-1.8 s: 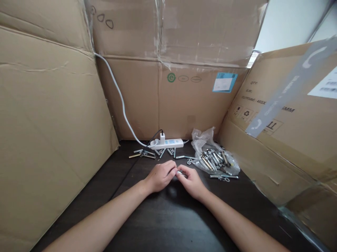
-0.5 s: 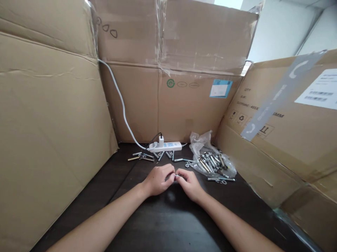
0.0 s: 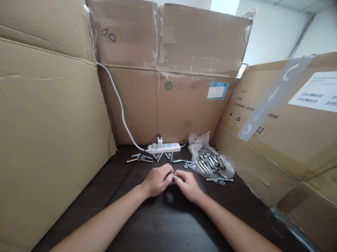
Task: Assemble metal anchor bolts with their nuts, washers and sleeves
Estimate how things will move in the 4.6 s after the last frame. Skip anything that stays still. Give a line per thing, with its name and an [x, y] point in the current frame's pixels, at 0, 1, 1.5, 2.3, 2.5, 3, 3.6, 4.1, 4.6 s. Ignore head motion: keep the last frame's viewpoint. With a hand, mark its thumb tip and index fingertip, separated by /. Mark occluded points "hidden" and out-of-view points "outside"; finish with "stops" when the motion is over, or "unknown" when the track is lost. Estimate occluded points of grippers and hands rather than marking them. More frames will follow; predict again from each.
left hand: [172, 175]/[172, 179] [170, 180]/[171, 178] [171, 179]/[171, 179] [171, 182]/[174, 177] [173, 177]/[172, 181] [174, 176]/[171, 182] [175, 177]/[171, 182] [175, 178]/[174, 182] [177, 181]/[178, 179]
right hand: [174, 179]/[174, 184] [174, 180]/[174, 186] [174, 181]/[174, 186] [177, 179]/[176, 185] [177, 178]/[176, 185] [177, 178]/[176, 185] [177, 178]/[177, 185] [178, 177]/[178, 185] [179, 175]/[183, 185]

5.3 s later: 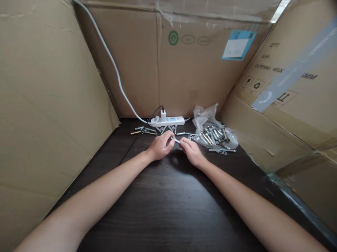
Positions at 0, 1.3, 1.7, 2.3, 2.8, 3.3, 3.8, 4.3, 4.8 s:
silver anchor bolt with nut: [177, 141] [224, 122] [222, 130] hidden hidden hidden hidden hidden hidden
left hand: [175, 141]/[175, 141] [171, 141]/[173, 138] [165, 138]/[168, 137] [161, 137]/[164, 132] [160, 139]/[164, 135] [139, 138]/[142, 129] [142, 136]/[144, 132] [144, 137]/[146, 135] [148, 137]/[146, 139]
right hand: [181, 142]/[183, 149] [227, 121]/[228, 130] [224, 130]/[224, 135] [200, 135]/[202, 139] [184, 147]/[186, 150] stops

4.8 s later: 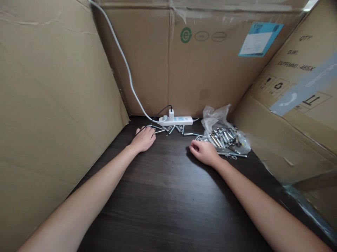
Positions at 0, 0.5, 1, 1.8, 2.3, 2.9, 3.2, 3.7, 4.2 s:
brass-coloured anchor bolt: hidden [180, 150] [178, 157] [180, 163] [181, 165] [184, 161] [200, 156] [185, 169] [186, 168]
left hand: [155, 135]/[154, 136] [172, 147]/[171, 152] [172, 150]/[174, 155] [173, 152]/[174, 161] [174, 156]/[176, 162] [174, 159]/[176, 164] [178, 163]/[178, 162] [189, 168]/[187, 170] [183, 162]/[179, 166]
right hand: [191, 148]/[193, 150] [190, 144]/[188, 144] [184, 160]/[188, 169] [184, 166]/[186, 172] [183, 166]/[186, 173] [189, 156]/[192, 168] [199, 153]/[199, 165] [186, 159]/[188, 171] [185, 159]/[189, 172]

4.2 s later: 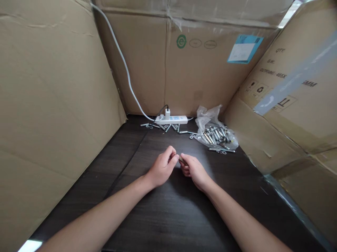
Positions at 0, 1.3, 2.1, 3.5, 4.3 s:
left hand: [178, 156]/[175, 160] [174, 159]/[174, 158] [174, 165]/[177, 160] [177, 160]/[180, 157] [180, 162]/[178, 160]
right hand: [180, 154]/[184, 165] [180, 156]/[183, 168] [178, 157]/[182, 168] [185, 152]/[190, 163] [184, 154]/[190, 164]

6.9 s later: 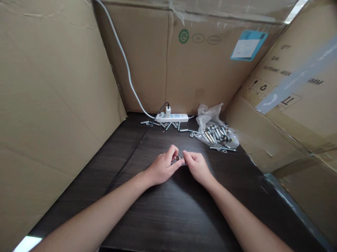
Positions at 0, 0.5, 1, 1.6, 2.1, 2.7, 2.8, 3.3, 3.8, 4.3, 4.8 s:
left hand: [183, 161]/[177, 159] [182, 160]/[178, 157] [181, 158]/[178, 156] [180, 156]/[177, 162] [176, 156]/[178, 157] [179, 159]/[179, 162] [177, 162]/[180, 159] [181, 160]/[183, 159] [178, 163]/[181, 159] [182, 159]/[178, 164] [179, 157]/[176, 160]

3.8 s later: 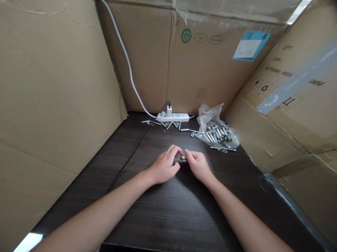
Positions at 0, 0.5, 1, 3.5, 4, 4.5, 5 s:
left hand: [179, 162]/[182, 158] [184, 158]/[179, 163] [180, 156]/[177, 159] [230, 167]/[232, 176] [200, 146]/[201, 151] [147, 126]/[153, 120] [149, 125]/[155, 124]
right hand: [185, 151]/[193, 162] [184, 152]/[191, 164] [183, 152]/[186, 163] [216, 142]/[216, 144] [218, 141]/[218, 142] [180, 145]/[180, 146] [181, 140]/[180, 143]

